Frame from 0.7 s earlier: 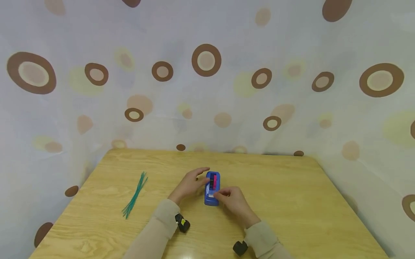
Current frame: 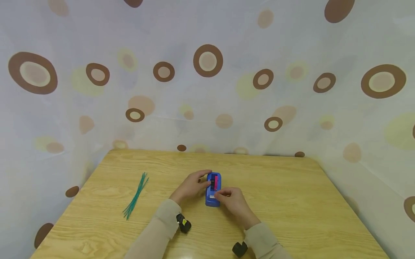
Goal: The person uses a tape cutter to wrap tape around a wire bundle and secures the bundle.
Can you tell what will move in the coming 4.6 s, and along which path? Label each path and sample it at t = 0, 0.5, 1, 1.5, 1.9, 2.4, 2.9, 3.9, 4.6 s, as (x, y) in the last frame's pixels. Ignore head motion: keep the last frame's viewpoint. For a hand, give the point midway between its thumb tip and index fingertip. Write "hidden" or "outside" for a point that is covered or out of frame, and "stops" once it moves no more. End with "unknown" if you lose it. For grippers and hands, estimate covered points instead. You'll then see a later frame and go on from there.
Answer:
strip of clear tape: (215, 192) (215, 193) (217, 192) (216, 192) (217, 192) (216, 195) (216, 197) (217, 200) (217, 202)
right hand: (220, 192) (219, 192) (221, 191) (221, 192) (222, 194) (221, 197) (220, 199) (221, 208) (221, 210)

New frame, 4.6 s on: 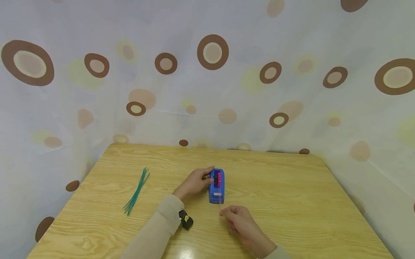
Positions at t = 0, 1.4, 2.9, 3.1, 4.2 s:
left hand: (219, 170) (213, 170) (183, 167) (177, 168) (152, 175)

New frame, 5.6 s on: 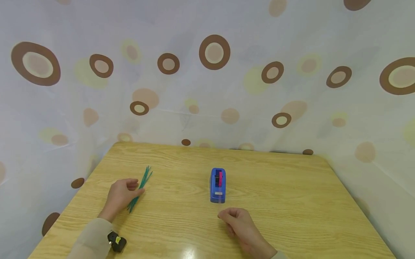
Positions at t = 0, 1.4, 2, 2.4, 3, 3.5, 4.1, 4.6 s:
green wire bundle: (140, 190) (139, 189) (138, 189) (136, 189) (133, 186) (131, 188) (133, 184) (144, 185)

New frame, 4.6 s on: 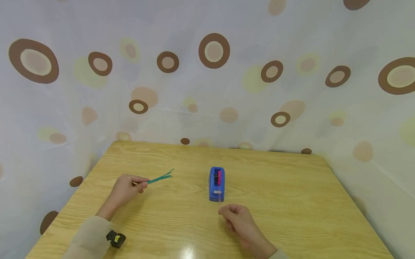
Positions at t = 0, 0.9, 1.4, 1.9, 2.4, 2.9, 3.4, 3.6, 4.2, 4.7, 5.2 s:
green wire bundle: (143, 184) (162, 194) (168, 195) (177, 199) (182, 200) (188, 201) (193, 202) (195, 202) (200, 203) (204, 204) (208, 206)
left hand: (156, 180) (173, 190) (179, 192) (188, 195) (192, 197) (197, 198) (202, 198) (204, 199) (208, 199) (212, 201) (215, 202)

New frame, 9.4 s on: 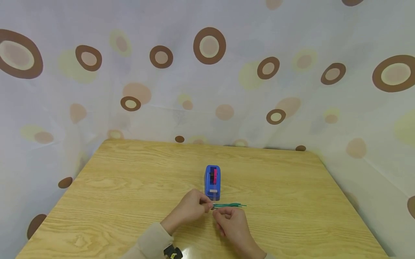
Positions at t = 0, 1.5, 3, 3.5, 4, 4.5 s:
right hand: (217, 209) (219, 212) (226, 188) (223, 188) (223, 196) (222, 200)

